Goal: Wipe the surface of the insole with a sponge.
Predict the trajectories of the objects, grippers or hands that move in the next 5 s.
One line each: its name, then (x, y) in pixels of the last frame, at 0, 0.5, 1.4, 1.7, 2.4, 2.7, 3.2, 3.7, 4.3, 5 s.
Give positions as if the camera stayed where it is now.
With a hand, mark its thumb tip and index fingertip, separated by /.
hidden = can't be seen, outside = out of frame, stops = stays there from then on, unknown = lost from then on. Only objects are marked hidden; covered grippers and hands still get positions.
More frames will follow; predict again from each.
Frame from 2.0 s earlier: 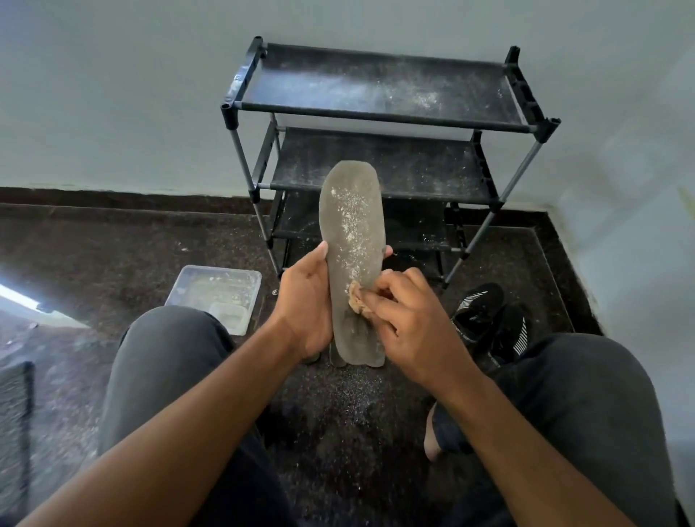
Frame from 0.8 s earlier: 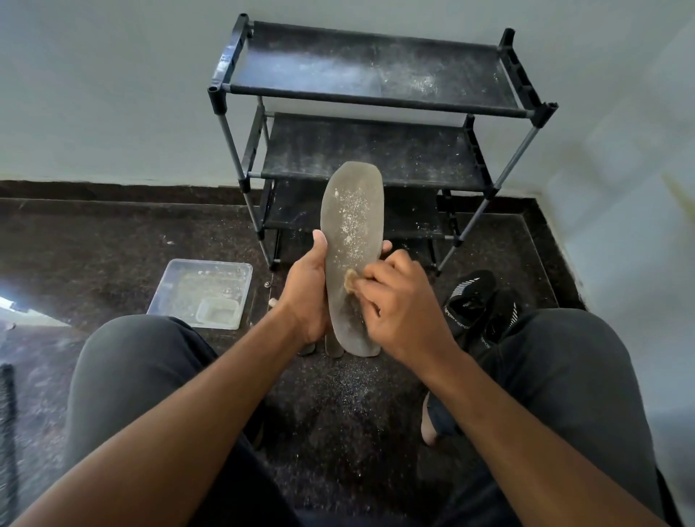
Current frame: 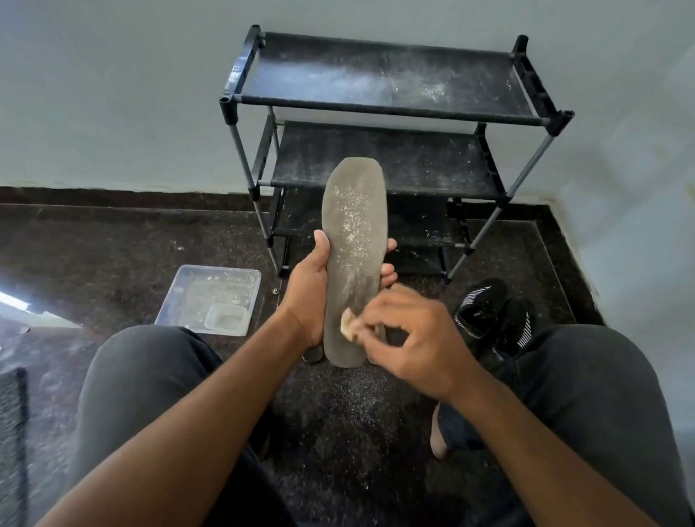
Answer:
stained grey-brown insole: (354, 261) (368, 265) (346, 253) (336, 249) (326, 246) (326, 243) (335, 247) (334, 249) (330, 248) (354, 259)
small beige sponge: (349, 323) (358, 287) (342, 318) (335, 328) (345, 321) (337, 335) (356, 291) (339, 323) (339, 325) (373, 295)
left hand: (325, 230)/(394, 251) (336, 237)/(392, 260) (316, 225)/(388, 244) (305, 226)/(377, 237) (294, 224)/(364, 232) (295, 223)/(363, 229) (301, 222)/(371, 232) (304, 225)/(372, 236) (299, 227)/(363, 234) (323, 226)/(384, 248)
right hand: (360, 328)/(356, 325) (364, 291)/(359, 290) (356, 317)/(349, 312) (344, 324)/(337, 326) (355, 313)/(355, 322) (347, 330)/(349, 340) (361, 296)/(357, 288) (344, 317)/(339, 321) (344, 319)/(338, 324) (377, 288)/(379, 296)

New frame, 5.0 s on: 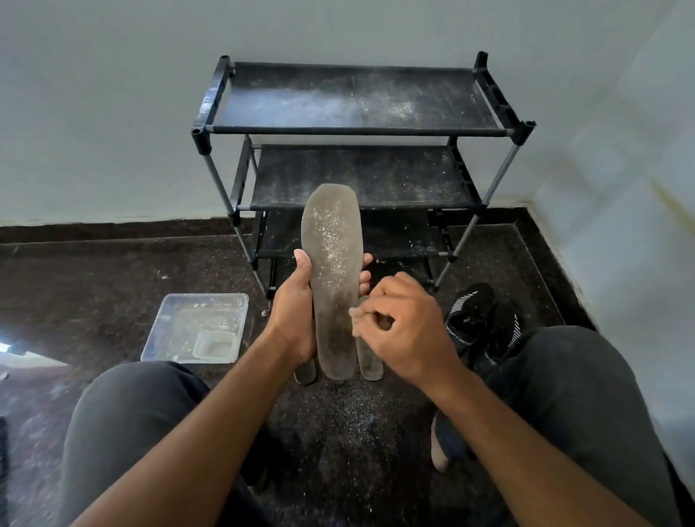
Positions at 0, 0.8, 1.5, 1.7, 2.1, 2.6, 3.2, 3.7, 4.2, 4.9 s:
stained grey-brown insole: (335, 280) (346, 279) (360, 302) (349, 293) (353, 311) (357, 315) (349, 299) (355, 307) (346, 298) (341, 293)
small beige sponge: (355, 316) (345, 297) (350, 299) (339, 315) (354, 295) (356, 294) (329, 347) (364, 288) (351, 314) (358, 302)
left hand: (301, 250)/(364, 267) (314, 257)/(371, 276) (335, 267)/(379, 286) (325, 259)/(380, 284) (335, 266)/(383, 290) (343, 276)/(385, 291) (332, 270)/(376, 282) (336, 255)/(368, 283) (328, 259)/(362, 285) (318, 252)/(373, 273)
right hand: (359, 309)/(361, 316) (351, 313)/(343, 292) (356, 305)/(356, 283) (344, 311)/(344, 301) (359, 292)/(363, 285) (363, 289)/(362, 283) (334, 339)/(330, 337) (369, 286)/(371, 286) (354, 308)/(354, 305) (359, 300)/(360, 293)

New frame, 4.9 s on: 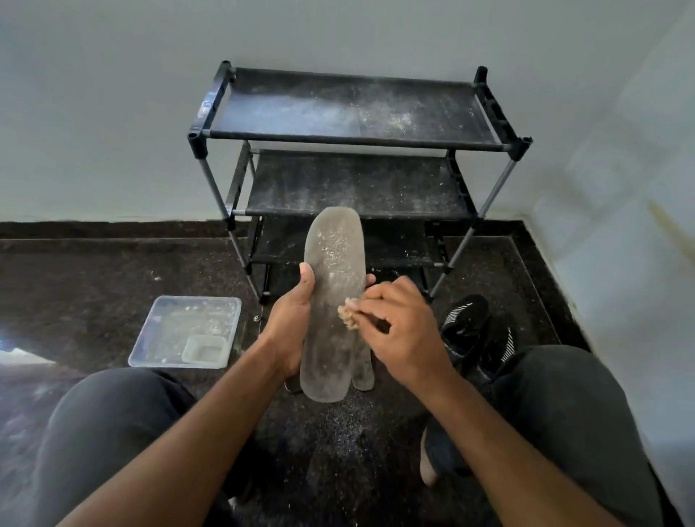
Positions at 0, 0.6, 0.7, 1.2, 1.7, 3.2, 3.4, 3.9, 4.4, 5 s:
stained grey-brown insole: (331, 304) (318, 290) (318, 289) (316, 288) (323, 290) (345, 330) (352, 323) (351, 328) (353, 332) (356, 341)
small beige sponge: (347, 314) (336, 336) (339, 335) (324, 358) (333, 346) (343, 312) (380, 290) (365, 294) (385, 280) (406, 269)
left hand: (310, 262)/(365, 284) (285, 260)/(351, 276) (284, 261)/(348, 275) (284, 257)/(355, 274) (292, 259)/(358, 279) (339, 282)/(378, 310) (335, 280)/(375, 306) (350, 283)/(386, 308) (351, 284)/(390, 312) (357, 287)/(397, 318)
right hand: (349, 313)/(350, 305) (343, 333)/(339, 324) (337, 335)/(337, 329) (330, 353)/(329, 344) (334, 345)/(331, 342) (348, 310)/(351, 306) (390, 287)/(390, 289) (372, 293)/(375, 291) (389, 283)/(394, 283) (404, 271)/(411, 269)

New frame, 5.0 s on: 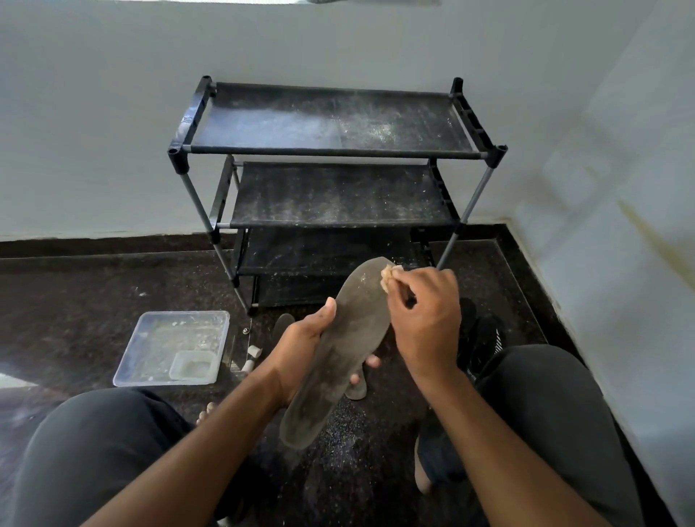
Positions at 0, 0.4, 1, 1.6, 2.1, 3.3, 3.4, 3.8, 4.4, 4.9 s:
stained grey-brown insole: (342, 351) (340, 354) (343, 361) (337, 351) (333, 341) (330, 327) (326, 320) (324, 315) (325, 319) (322, 314)
small beige sponge: (389, 277) (372, 283) (378, 281) (381, 277) (349, 299) (360, 295) (329, 320) (326, 322) (343, 308) (314, 339)
left hand: (341, 297)/(382, 327) (344, 300)/(383, 323) (351, 308)/(388, 331) (340, 297)/(375, 321) (327, 288)/(363, 306) (308, 279)/(343, 299) (310, 277)/(345, 300) (305, 272)/(346, 295) (302, 275)/(342, 296) (297, 278)/(339, 300)
right hand: (388, 279)/(394, 277) (374, 286)/(381, 283) (380, 285)/(386, 281) (384, 280)/(390, 276) (352, 300)/(356, 300) (358, 301)/(364, 295) (330, 322)/(335, 322) (332, 321)/(335, 318) (345, 310)/(352, 304) (321, 338)/(326, 336)

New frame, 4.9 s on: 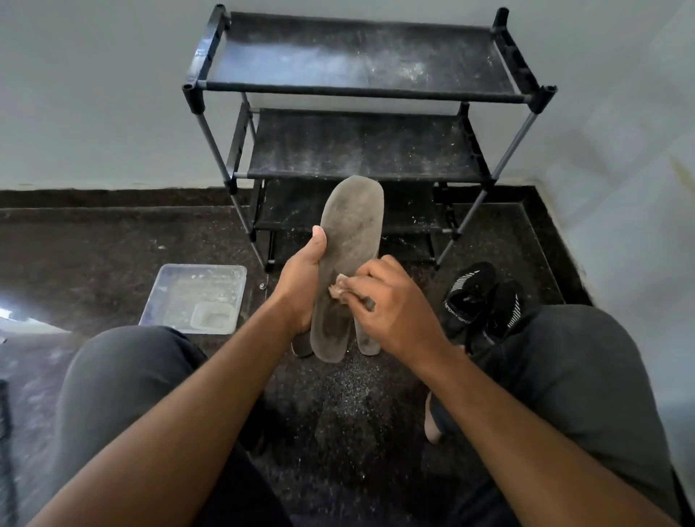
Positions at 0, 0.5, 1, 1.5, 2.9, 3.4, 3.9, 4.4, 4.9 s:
stained grey-brown insole: (344, 265) (350, 277) (354, 274) (357, 269) (361, 303) (360, 307) (361, 304) (361, 300) (353, 286)
small beige sponge: (337, 289) (361, 262) (367, 256) (339, 282) (394, 237) (402, 230) (392, 235) (414, 232) (363, 259)
left hand: (320, 227)/(362, 253) (334, 232)/(371, 258) (336, 233)/(380, 259) (339, 235)/(380, 264) (364, 251)/(392, 269) (367, 257)/(393, 267) (367, 255)/(392, 261) (363, 250)/(389, 261) (340, 240)/(368, 252)
right hand: (344, 288)/(349, 286) (370, 263)/(374, 266) (372, 256)/(379, 259) (345, 281)/(349, 282) (397, 246)/(402, 240) (404, 236)/(408, 230) (401, 241)/(402, 237) (419, 234)/(419, 231) (368, 265)/(370, 258)

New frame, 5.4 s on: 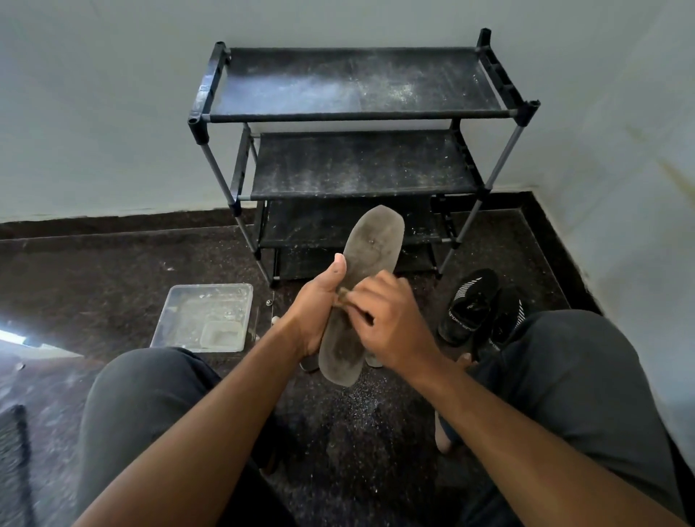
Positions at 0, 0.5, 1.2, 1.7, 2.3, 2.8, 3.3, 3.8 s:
stained grey-brown insole: (354, 287) (345, 282) (355, 258) (351, 255) (346, 260) (333, 260) (327, 261) (343, 269)
small beige sponge: (341, 298) (339, 301) (361, 280) (348, 289) (330, 311) (323, 324) (335, 307) (365, 270)
left hand: (344, 255)/(383, 282) (324, 248)/(368, 270) (328, 250)/(374, 269) (325, 247)/(371, 270) (321, 247)/(370, 270) (304, 239)/(368, 261) (298, 238)/(363, 256) (317, 251)/(356, 263)
right hand: (345, 299)/(346, 298) (340, 301)/(343, 297) (360, 283)/(367, 278) (355, 290)/(355, 288) (336, 309)/(340, 312) (331, 320)/(339, 331) (341, 305)/(347, 311) (366, 268)/(368, 269)

